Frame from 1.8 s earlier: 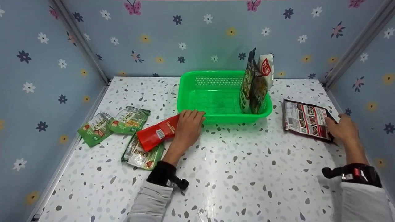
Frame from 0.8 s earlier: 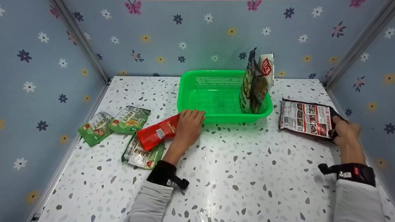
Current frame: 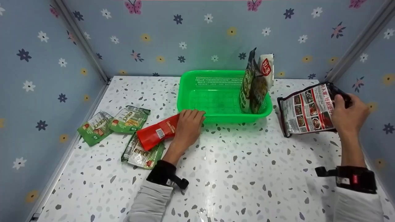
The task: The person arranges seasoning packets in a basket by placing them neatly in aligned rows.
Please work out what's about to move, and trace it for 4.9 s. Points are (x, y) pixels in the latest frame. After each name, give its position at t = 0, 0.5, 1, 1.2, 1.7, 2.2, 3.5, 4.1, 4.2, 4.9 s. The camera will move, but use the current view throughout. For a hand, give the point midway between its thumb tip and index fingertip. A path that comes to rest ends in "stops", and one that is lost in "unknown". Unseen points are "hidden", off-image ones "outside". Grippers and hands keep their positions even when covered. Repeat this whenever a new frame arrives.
black and red seasoning packet: (310, 110) (316, 115) (306, 129) (295, 129) (264, 128) (256, 131) (245, 119) (219, 94) (217, 94) (222, 95)
left hand: (201, 112) (201, 113) (201, 112) (205, 110) (231, 124) (241, 140) (232, 128) (211, 107) (209, 105) (201, 101)
right hand: (334, 92) (335, 94) (321, 105) (308, 106) (273, 105) (264, 107) (266, 93) (268, 86) (263, 88) (229, 101)

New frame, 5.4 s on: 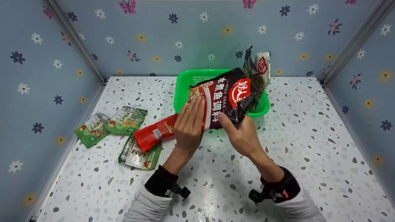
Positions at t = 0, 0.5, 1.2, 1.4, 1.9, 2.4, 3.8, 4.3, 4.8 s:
black and red seasoning packet: (223, 99) (224, 100) (228, 101) (229, 100) (238, 96) (254, 87) (263, 79) (252, 63) (235, 69)
left hand: (200, 103) (205, 106) (211, 109) (211, 109) (221, 116) (206, 107) (195, 113) stops
right hand: (217, 106) (221, 103) (231, 101) (230, 101) (241, 95) (258, 88) (269, 81) (252, 67) (237, 64)

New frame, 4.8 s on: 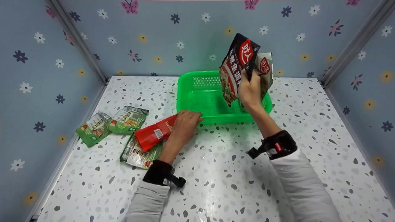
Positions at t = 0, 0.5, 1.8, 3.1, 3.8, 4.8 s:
black and red seasoning packet: (237, 69) (233, 81) (232, 85) stops
right hand: (238, 64) (233, 71) (226, 86) (227, 96) (229, 91) (232, 95)

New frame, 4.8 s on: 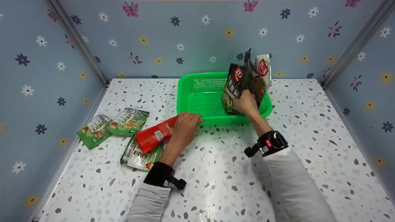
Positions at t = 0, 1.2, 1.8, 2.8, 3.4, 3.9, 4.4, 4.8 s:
right hand: (232, 96) (227, 98) (226, 97) (224, 100) (226, 96) (227, 96) stops

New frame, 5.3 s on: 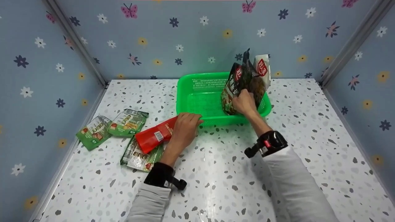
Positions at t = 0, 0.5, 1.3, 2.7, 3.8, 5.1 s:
left hand: (199, 116) (198, 116) (198, 116) (199, 116) (158, 114) (152, 124)
right hand: (231, 96) (231, 96) (231, 98) (214, 115) stops

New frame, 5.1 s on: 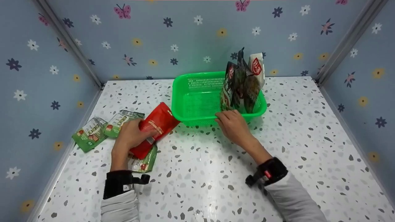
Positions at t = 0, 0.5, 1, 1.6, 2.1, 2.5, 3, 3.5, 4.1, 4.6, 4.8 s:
red seasoning pouch: (154, 129) (147, 122) (149, 101) (188, 101) (218, 103) (220, 105) (227, 104) (231, 111) (230, 128) (229, 128) (225, 125)
left hand: (147, 125) (141, 118) (143, 101) (179, 101) (206, 105) (209, 107) (217, 116) (225, 127) (227, 142) (223, 143) (222, 139)
right hand: (210, 114) (210, 114) (210, 115) (214, 101) (222, 87) (222, 89) (232, 88) (236, 93) (236, 108) (234, 109) (229, 102)

